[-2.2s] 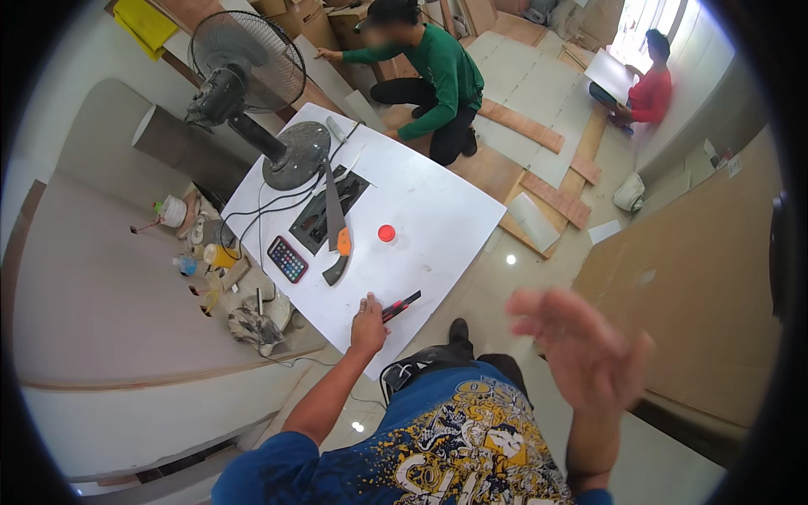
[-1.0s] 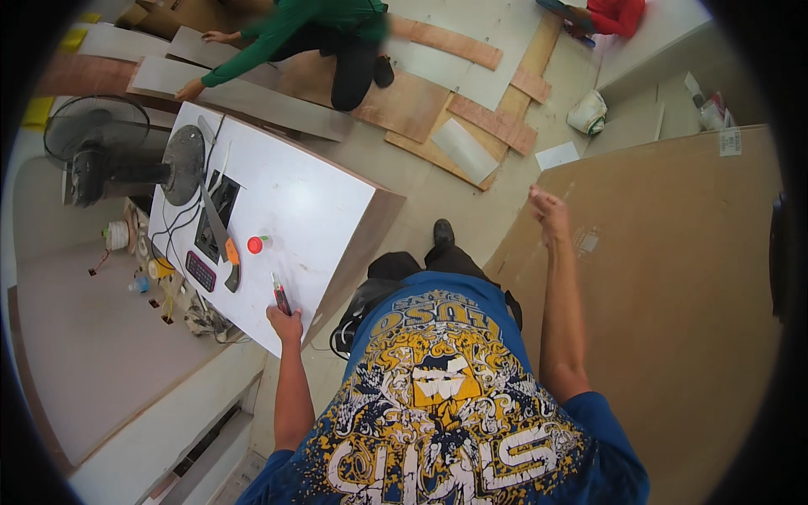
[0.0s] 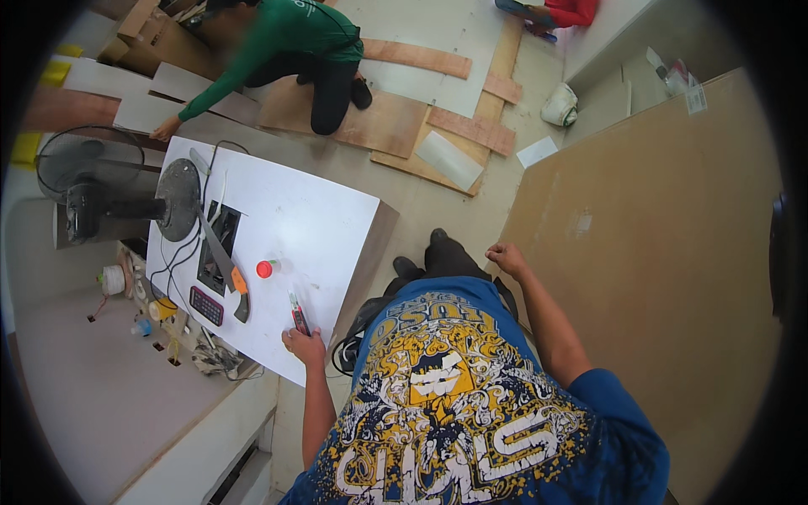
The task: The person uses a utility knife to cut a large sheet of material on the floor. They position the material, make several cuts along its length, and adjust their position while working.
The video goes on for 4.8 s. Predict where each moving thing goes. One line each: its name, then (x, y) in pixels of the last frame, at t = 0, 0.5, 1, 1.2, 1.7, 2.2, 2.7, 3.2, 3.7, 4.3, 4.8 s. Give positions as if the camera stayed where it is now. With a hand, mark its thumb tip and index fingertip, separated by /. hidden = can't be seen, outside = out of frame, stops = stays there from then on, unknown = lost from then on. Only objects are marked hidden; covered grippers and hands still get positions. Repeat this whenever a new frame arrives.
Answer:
red and black utility knife: (298, 317) (317, 291) (325, 257) (327, 250) (320, 256) (324, 260) (304, 244) (298, 231) stops
left hand: (317, 331)/(297, 330) (333, 302)/(321, 308) (347, 267)/(335, 279) (346, 261)/(332, 269) (341, 266)/(334, 276) (346, 272)/(332, 281) (328, 258)/(310, 263) (337, 222)/(314, 217) (329, 208)/(312, 214) stops
right hand: (486, 255)/(489, 256) (506, 244)/(507, 246) (528, 183)/(527, 185) (526, 183)/(526, 185) (517, 192)/(517, 195) (419, 89)/(417, 99) (457, 92)/(466, 95) (420, 111)/(422, 105) (457, 202)/(461, 199) (463, 179)/(463, 179) (478, 209)/(479, 206)

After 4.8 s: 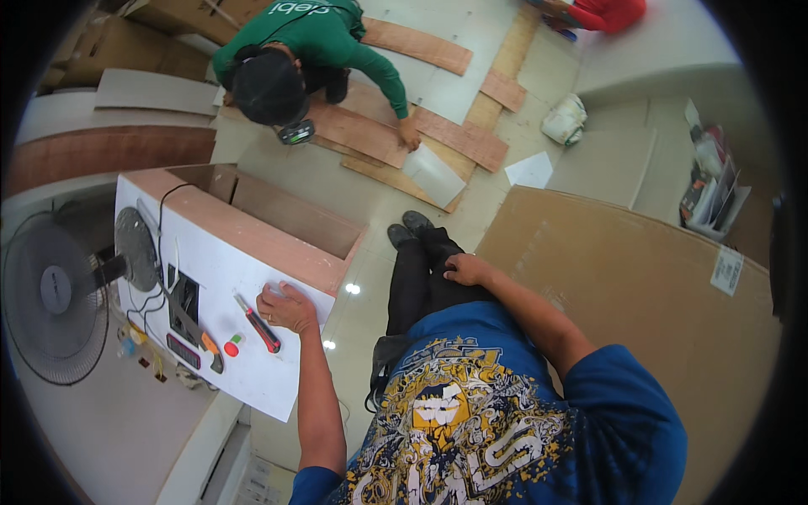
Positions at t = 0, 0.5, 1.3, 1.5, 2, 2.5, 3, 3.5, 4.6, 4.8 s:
red and black utility knife: (259, 324) (259, 324) (259, 324) (259, 318) (284, 306) (401, 115) (401, 94) outside (541, 34) outside
left hand: (283, 283)/(266, 287) (282, 282)/(265, 284) (280, 320)/(261, 320) (280, 326)/(262, 333) (294, 308)/(281, 306) (403, 147)/(382, 142) (395, 123)/(381, 131) (440, 3)/(429, 9) (542, 46)/(551, 57) outside
right hand: (446, 276)/(448, 266) (488, 243)/(489, 237) (539, 144)/(535, 148) (558, 73)/(552, 73) (555, 209)/(556, 208) (558, 126)/(556, 129) (570, 28)/(564, 33) (636, 88)/(634, 95) outside outside

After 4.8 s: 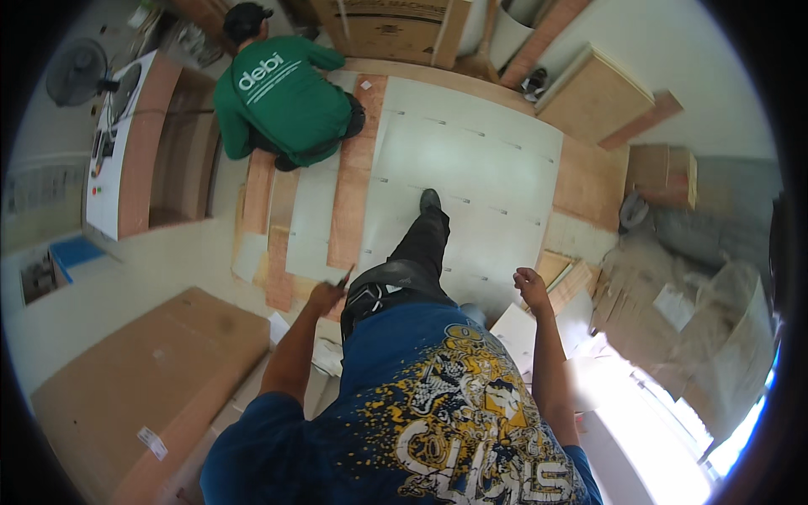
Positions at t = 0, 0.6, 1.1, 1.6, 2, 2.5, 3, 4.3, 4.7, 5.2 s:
red and black utility knife: (342, 283) (378, 274) (470, 357) (430, 397) (353, 409) (348, 416) (315, 393) (327, 392) (352, 387) (317, 369)
left hand: (347, 291)/(335, 302) (391, 278)/(386, 288) (482, 355)/(484, 358) (438, 389)/(440, 393) (371, 408)/(369, 409) (361, 416)/(361, 417) (327, 398)/(327, 400) (338, 399)/(333, 399) (359, 401)/(352, 397) (328, 374)/(324, 375)
right hand: (515, 275)/(516, 271) (541, 224)/(539, 222) (494, 121)/(491, 122) (511, 179)/(512, 178) (467, 277)/(465, 269) (434, 314)/(435, 307) (441, 336)/(444, 330) (415, 399)/(420, 395) (386, 422)/(392, 417) (384, 360)/(388, 363)

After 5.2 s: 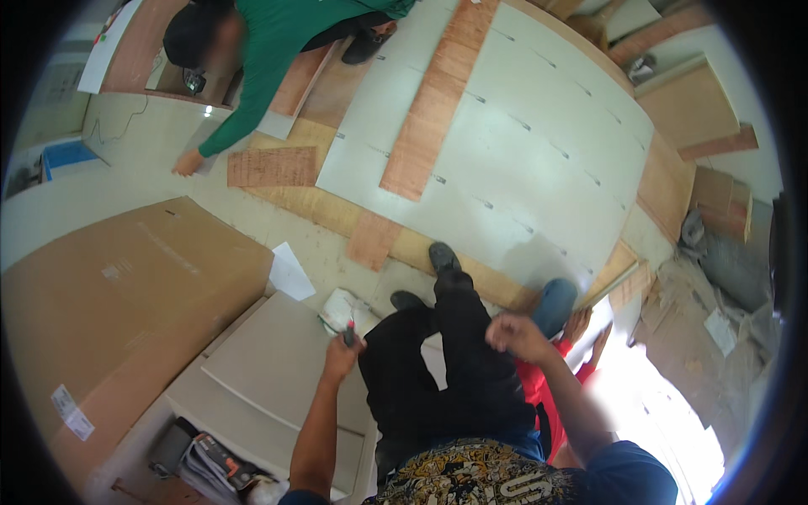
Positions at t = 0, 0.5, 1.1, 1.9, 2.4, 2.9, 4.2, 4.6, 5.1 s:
red and black utility knife: (350, 332) (383, 193) (377, 177) (365, 192) (358, 193) (354, 199) (349, 191) (353, 203) (358, 206)
long plywood strip with white sticker: (439, 91) (439, 91) (433, 92) (425, 102) (423, 103) (418, 107) (416, 129) (421, 122) (420, 119)
left hand: (364, 342)/(356, 342) (388, 204)/(374, 192) (390, 187)/(375, 178) (377, 199)/(363, 186) (371, 201)/(359, 191) (366, 203)/(356, 196) (362, 200)/(354, 195) (368, 206)/(359, 201) (370, 208)/(359, 205)
right hand: (491, 334)/(491, 338) (437, 189)/(441, 188) (411, 192)/(419, 185) (429, 148)/(442, 135) (429, 157)/(421, 129) (434, 156)/(408, 132) (433, 161)/(407, 135) (438, 157)/(394, 142) unknown

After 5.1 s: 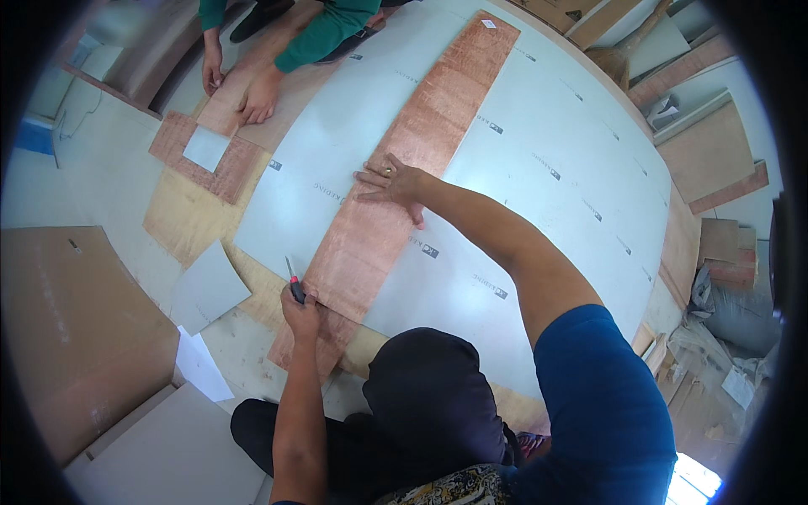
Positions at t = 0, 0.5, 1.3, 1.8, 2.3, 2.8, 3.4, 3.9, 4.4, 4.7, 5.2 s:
long plywood strip with white sticker: (404, 158) (401, 154) (410, 161) (405, 159) (391, 194) (390, 199) (393, 202) (390, 205) (389, 200) (392, 205) (395, 184)
left hand: (314, 291)/(299, 284) (300, 281)/(289, 274) (309, 294)/(294, 281) (304, 289)/(293, 279) (307, 288)/(294, 278) (310, 286)/(297, 277) (310, 286)/(297, 277) (309, 288)/(296, 281) (310, 286)/(297, 278) (309, 287)/(296, 278) (304, 280)/(288, 272)

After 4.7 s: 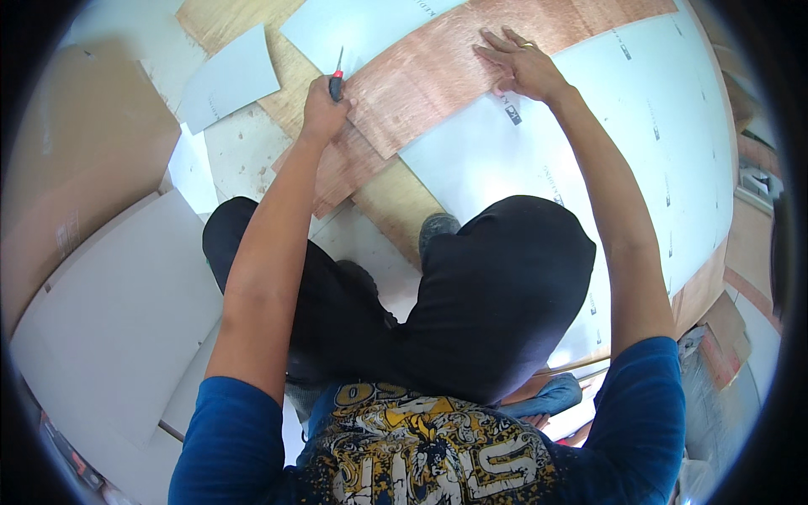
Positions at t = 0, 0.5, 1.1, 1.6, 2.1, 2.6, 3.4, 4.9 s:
red and black utility knife: (336, 82) (334, 73) (413, 74) (415, 83) (417, 81) (418, 85) (426, 72) (438, 127)
long plywood strip with white sticker: (486, 50) (500, 33) (525, 20) (544, 11) (546, 10) (543, 14) (488, 32) (488, 32)
left hand: (351, 100)/(338, 86) (349, 88)/(333, 74) (420, 88)/(411, 79) (416, 106)/(411, 78) (418, 107)/(411, 78) (421, 98)/(415, 84) (421, 99)/(415, 72) (431, 146)/(428, 116)
right hand: (503, 83)/(477, 45) (496, 76)/(504, 15) unknown

